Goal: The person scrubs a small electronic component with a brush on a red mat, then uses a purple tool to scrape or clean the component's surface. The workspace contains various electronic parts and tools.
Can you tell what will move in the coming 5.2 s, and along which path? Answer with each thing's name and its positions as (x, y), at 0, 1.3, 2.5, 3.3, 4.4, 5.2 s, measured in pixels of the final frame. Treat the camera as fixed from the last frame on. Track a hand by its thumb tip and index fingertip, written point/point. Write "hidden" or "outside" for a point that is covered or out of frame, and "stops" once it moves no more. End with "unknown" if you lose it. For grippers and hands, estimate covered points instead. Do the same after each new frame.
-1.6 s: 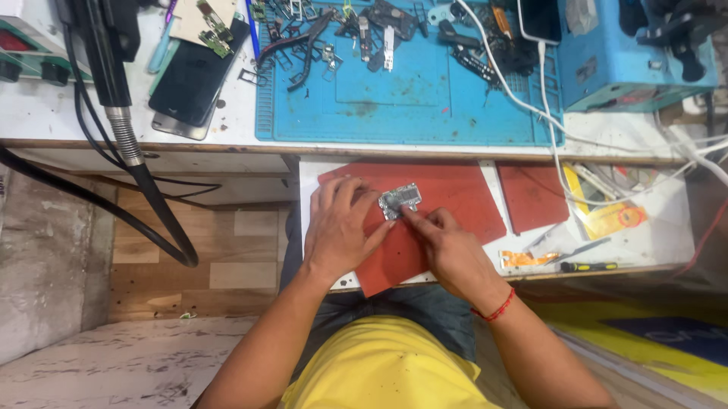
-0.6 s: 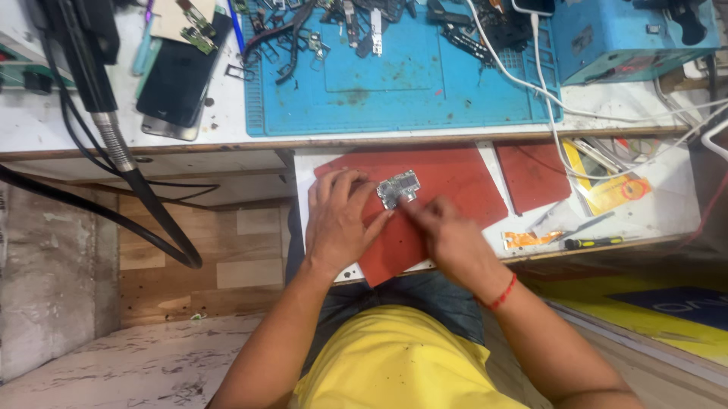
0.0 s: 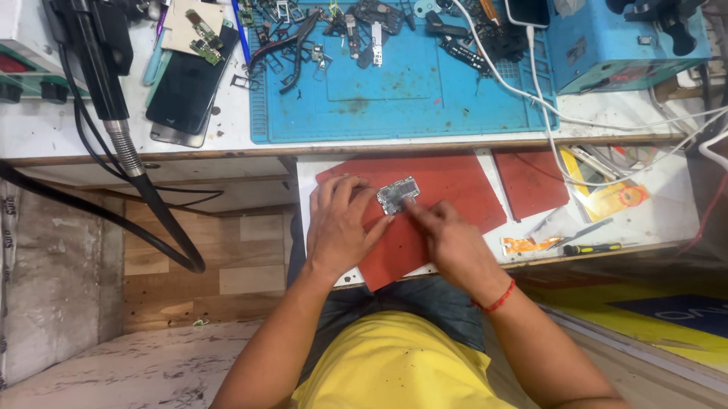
purple toothbrush: (406, 204) (397, 209) (406, 209) (410, 200) (392, 208) (406, 179)

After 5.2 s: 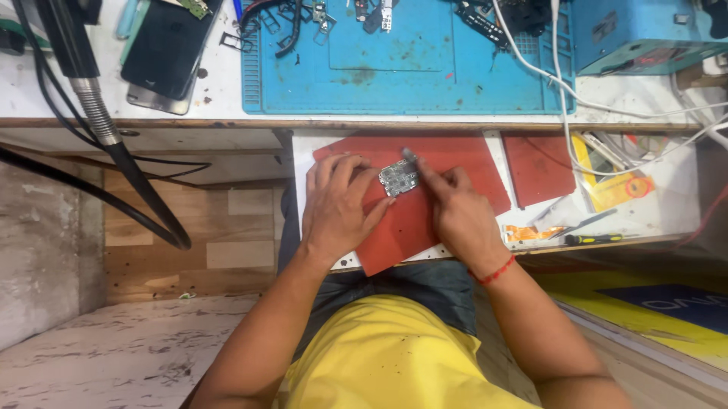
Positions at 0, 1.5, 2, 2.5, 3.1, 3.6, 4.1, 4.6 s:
purple toothbrush: (415, 164) (396, 196) (376, 218) (393, 202) (388, 205) (377, 209) (380, 205) (383, 200)
left hand: (389, 204)/(377, 171) (398, 203)/(392, 191) (383, 186)/(392, 202) (396, 208)/(395, 202) (393, 219)/(387, 201) (380, 218)/(377, 199) (375, 217)/(378, 204) (372, 219)/(378, 203)
right hand: (437, 207)/(414, 172) (402, 232)/(402, 204) (403, 185)/(386, 150) (405, 163)/(397, 164) (402, 168)/(395, 170) (410, 147)/(393, 158) (408, 174)/(399, 152) (412, 185)/(396, 153)

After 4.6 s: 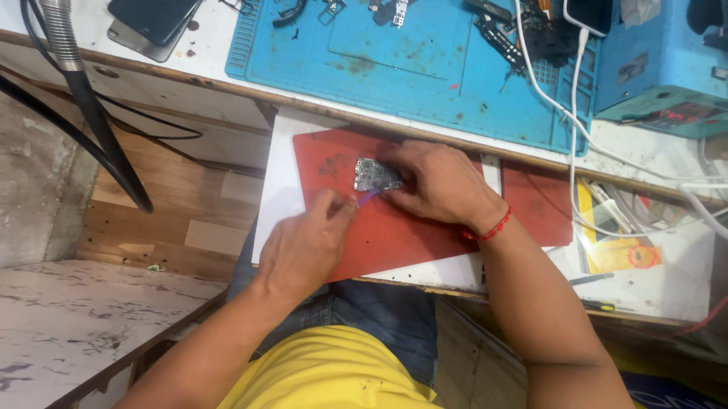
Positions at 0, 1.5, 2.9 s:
left hand: (340, 222)/(350, 206) (344, 219)/(352, 209) (330, 218)/(337, 216)

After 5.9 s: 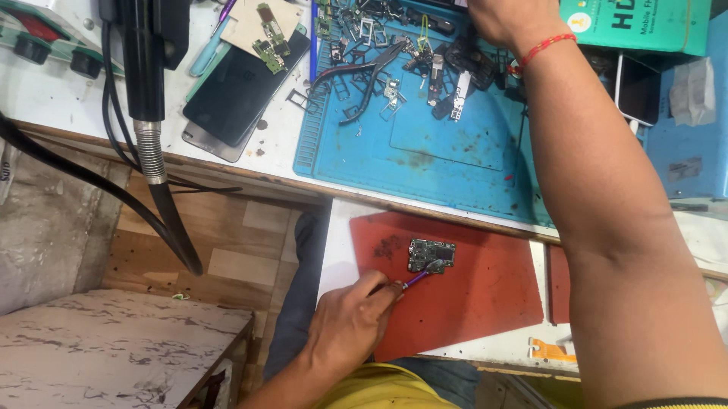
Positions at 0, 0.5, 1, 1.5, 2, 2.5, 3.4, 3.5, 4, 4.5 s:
small phone circuit board: (431, 256) (431, 256) (431, 256) (429, 266) (423, 265) stops
purple toothbrush: (404, 286) (403, 285) (402, 283) (394, 284) (394, 282) (403, 297) (399, 302) (390, 282) (394, 293) (403, 298)
left hand: (392, 299)/(399, 287) (391, 297)/(398, 287) (394, 293)/(397, 286) (387, 294)/(389, 287) (384, 297)/(388, 289) (383, 306)/(392, 295) (385, 308)/(391, 300) (379, 305)/(387, 297) (379, 303)/(388, 294) (388, 307)/(391, 300)

